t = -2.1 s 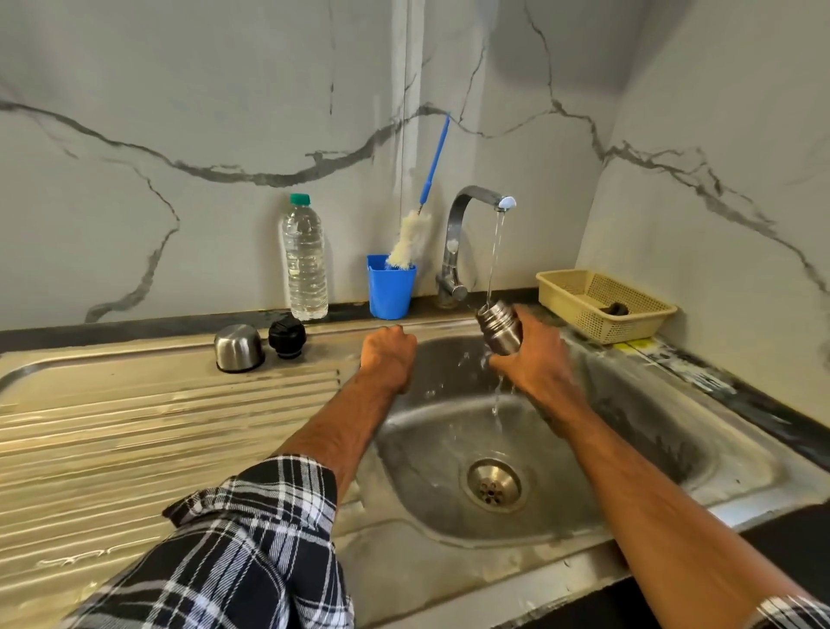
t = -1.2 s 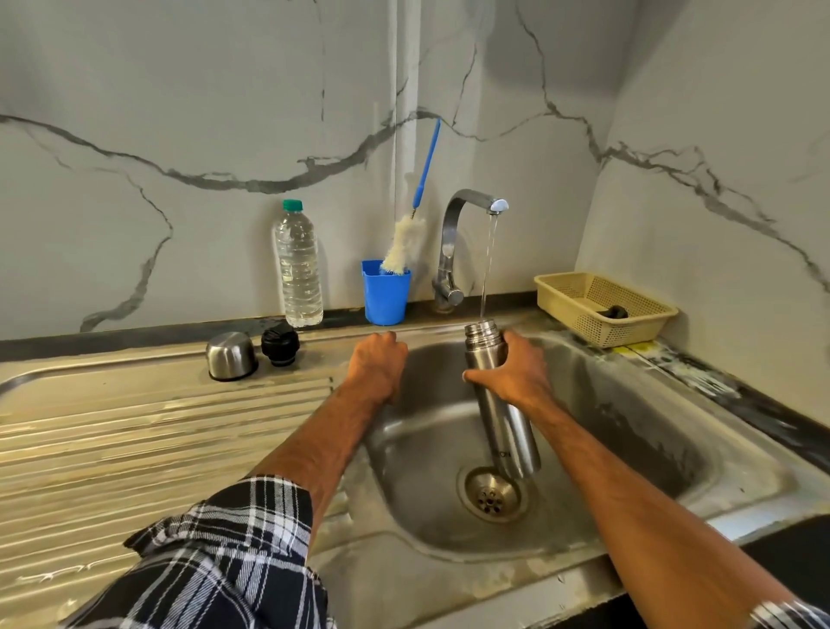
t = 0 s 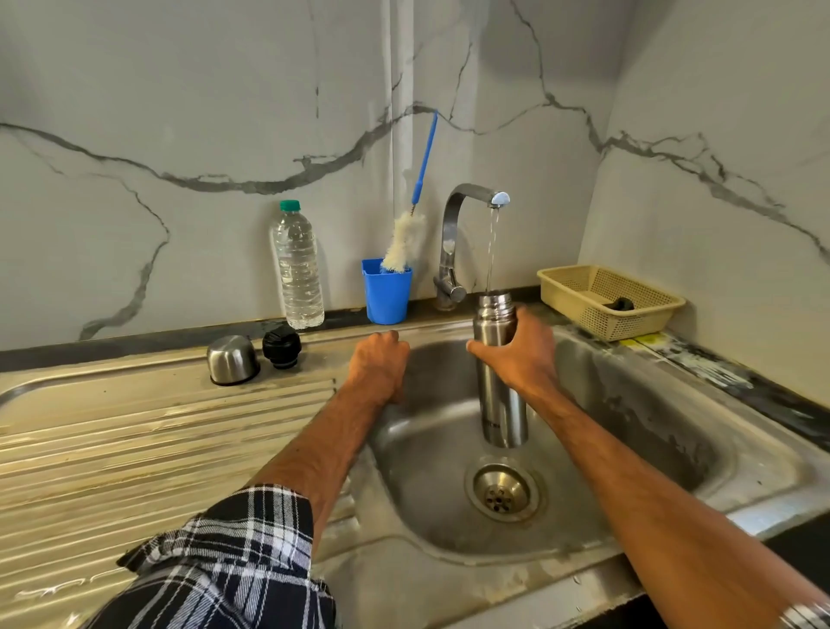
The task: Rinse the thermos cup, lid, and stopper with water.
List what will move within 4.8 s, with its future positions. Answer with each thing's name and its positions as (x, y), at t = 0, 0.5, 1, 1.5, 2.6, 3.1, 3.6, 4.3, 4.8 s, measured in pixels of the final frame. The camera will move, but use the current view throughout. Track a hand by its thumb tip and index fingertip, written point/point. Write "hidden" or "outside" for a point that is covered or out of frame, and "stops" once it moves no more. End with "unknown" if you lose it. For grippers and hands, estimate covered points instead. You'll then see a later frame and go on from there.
stainless steel thermos: (501, 372) (499, 360) (546, 371) (551, 379) (489, 381) (490, 388) (497, 412) (507, 420) (550, 395)
right hand: (463, 352)/(496, 321) (466, 347)/(499, 315) (481, 407)/(478, 378) (487, 409)/(483, 369) (456, 358)/(487, 322) (456, 359)/(485, 326) (458, 372)/(486, 335) (464, 394)/(482, 352) (490, 414)/(492, 396)

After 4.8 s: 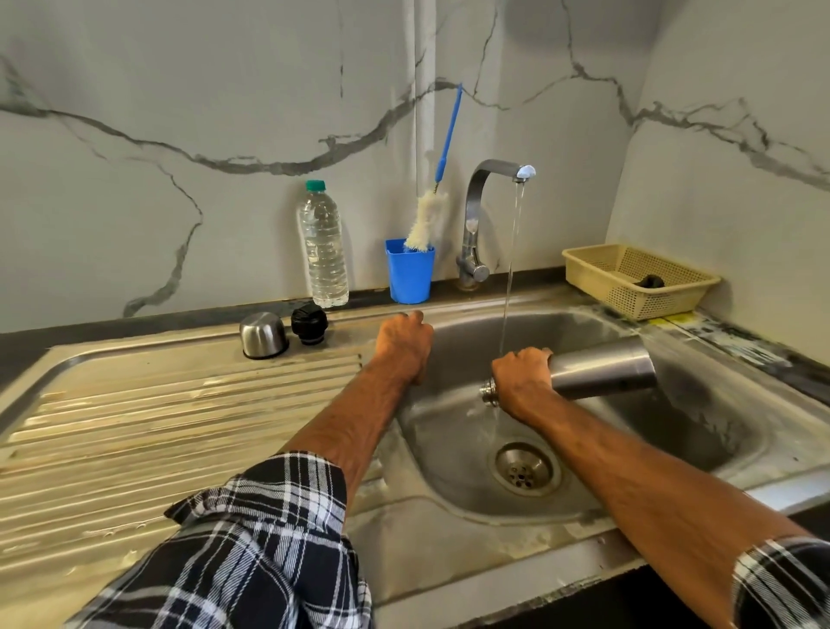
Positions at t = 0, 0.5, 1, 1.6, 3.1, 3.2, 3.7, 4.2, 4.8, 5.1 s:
stainless steel thermos: (576, 374) (582, 373) (554, 371) (529, 352) (499, 324) (512, 330) (494, 318) (513, 327) (519, 330) (505, 327)
left hand: (414, 374)/(416, 333) (415, 374)/(415, 333) (413, 374)/(414, 336) (521, 317)/(507, 352) (502, 303)/(499, 305) (506, 316)/(501, 306) (499, 300)/(502, 300) (506, 316)/(503, 297) (512, 321)/(510, 300) (495, 305)/(505, 301)
right hand: (514, 391)/(516, 374) (519, 398)/(521, 372) (526, 324)/(556, 321) (526, 288)/(530, 309) (492, 306)/(490, 279) (497, 292)/(493, 268) (489, 318)/(489, 283) (506, 284)/(526, 264) (509, 281)/(525, 254) (478, 290)/(469, 279)

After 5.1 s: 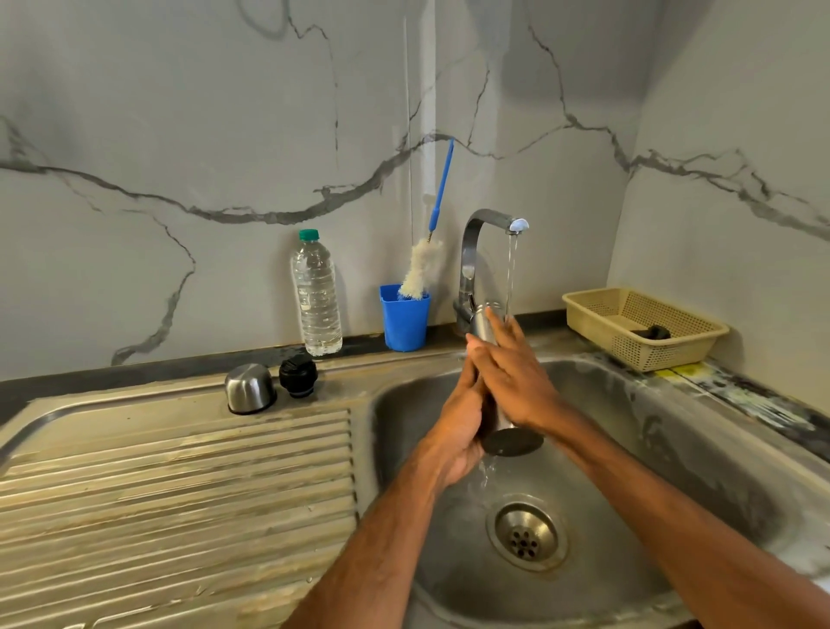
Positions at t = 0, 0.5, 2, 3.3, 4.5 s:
left hand: (490, 361)/(501, 354) (474, 365)/(491, 367) (489, 359)/(500, 361) (492, 358)/(510, 364) (505, 352)/(528, 361)
right hand: (472, 344)/(464, 329) (470, 357)/(503, 321) (490, 327)/(509, 291) (486, 325)/(494, 296) (491, 388)/(497, 336)

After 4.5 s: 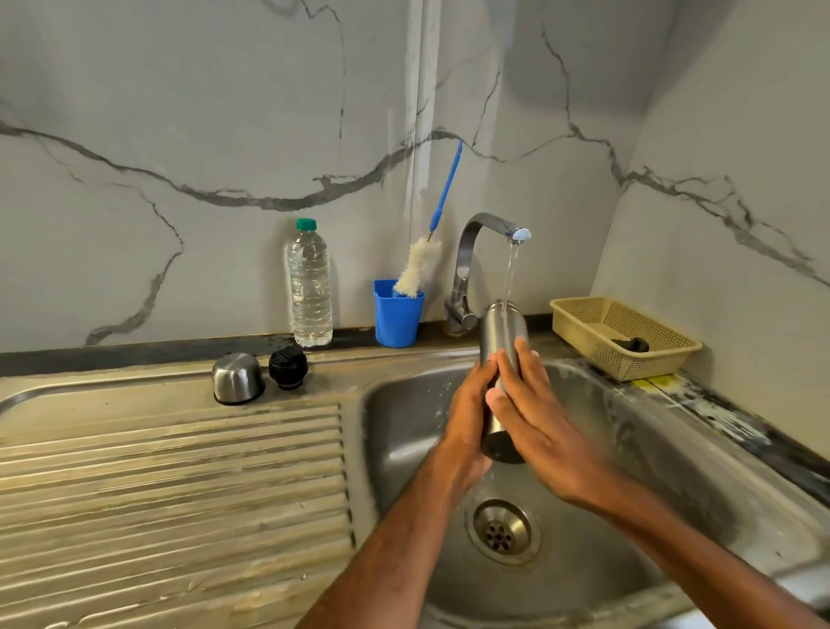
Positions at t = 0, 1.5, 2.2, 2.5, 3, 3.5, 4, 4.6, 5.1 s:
left hand: (502, 359)/(522, 368) (507, 380)/(482, 352) (507, 374)/(486, 347) (501, 374)/(501, 361) (504, 365)/(502, 361) (500, 378)/(477, 352) (512, 374)/(506, 355) (500, 384)/(508, 373) (492, 371)/(504, 376)
right hand: (490, 396)/(497, 344) (509, 358)/(520, 327) (497, 313)/(490, 319) (499, 360)/(519, 325) (480, 369)/(488, 329) (495, 340)/(511, 316) (498, 298)/(500, 285) (496, 381)/(528, 334) (466, 405)/(485, 353)

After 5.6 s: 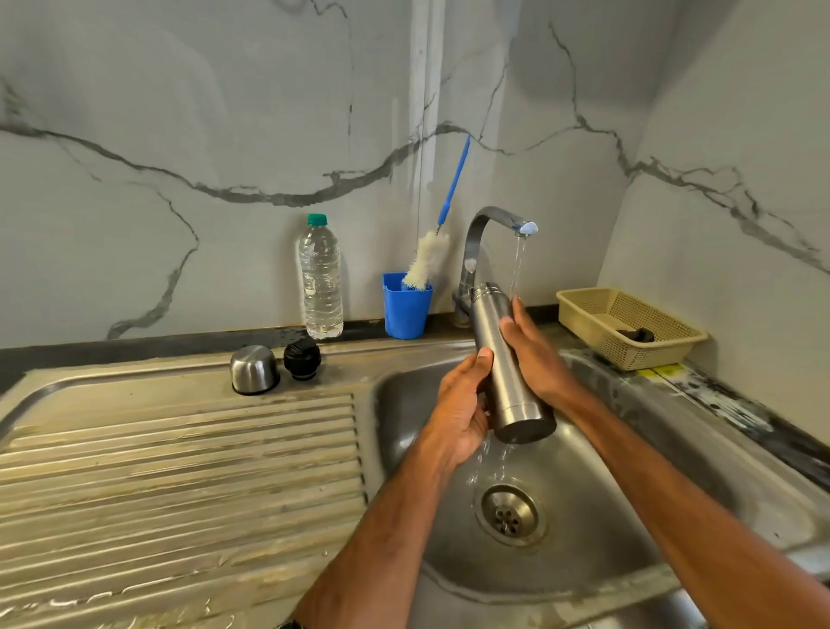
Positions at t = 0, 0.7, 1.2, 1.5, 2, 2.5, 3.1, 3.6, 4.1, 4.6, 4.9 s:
stainless steel thermos: (508, 364) (508, 359) (511, 361) (512, 365) (517, 372) (500, 357) (527, 372) (529, 389) (531, 377) (525, 379) (538, 387)
left hand: (493, 356)/(500, 357) (494, 352)/(482, 334) (501, 356)/(508, 351) (506, 363)/(515, 357) (508, 363)/(504, 347) (499, 355)/(489, 339) (517, 364)/(513, 351) (538, 398)/(528, 375) (527, 371)/(537, 369) (527, 366)/(530, 369) (535, 372)/(539, 378)
right hand: (500, 317)/(514, 293) (492, 298)/(500, 287) (500, 359)/(528, 315) (504, 355)/(527, 313) (494, 321)/(499, 290) (496, 383)/(505, 329) (510, 308)/(500, 328) (499, 293)/(497, 321) (489, 280)/(481, 310) (477, 290)/(486, 303) (505, 294)/(496, 317)

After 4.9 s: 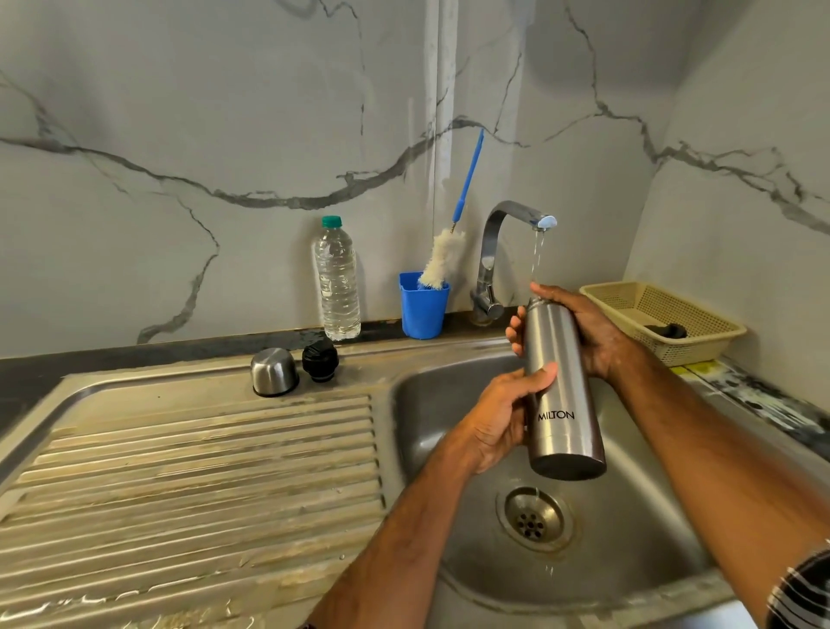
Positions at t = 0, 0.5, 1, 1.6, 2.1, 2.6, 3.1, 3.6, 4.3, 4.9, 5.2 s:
stainless steel thermos: (560, 389) (547, 373) (505, 370) (539, 365) (541, 372) (541, 378) (540, 368) (540, 374) (545, 381) (534, 382) (537, 367)
left hand: (557, 374)/(561, 380) (537, 367)/(543, 380) (478, 334)/(449, 336) (567, 302)/(532, 302) (554, 305)/(535, 305) (561, 298)/(552, 296) (536, 313)/(521, 314) (563, 289)/(542, 296) (570, 297)/(500, 288) (551, 308)/(512, 295) (551, 317)/(520, 310)
right hand: (525, 293)/(516, 317) (558, 313)/(558, 320) (563, 378)/(551, 389) (511, 396)/(526, 361) (515, 396)/(542, 376) (515, 395)/(530, 376) (520, 402)/(551, 373) (515, 391)/(533, 374) (521, 400)/(543, 370) (511, 402)/(535, 371) (503, 374)/(532, 345)

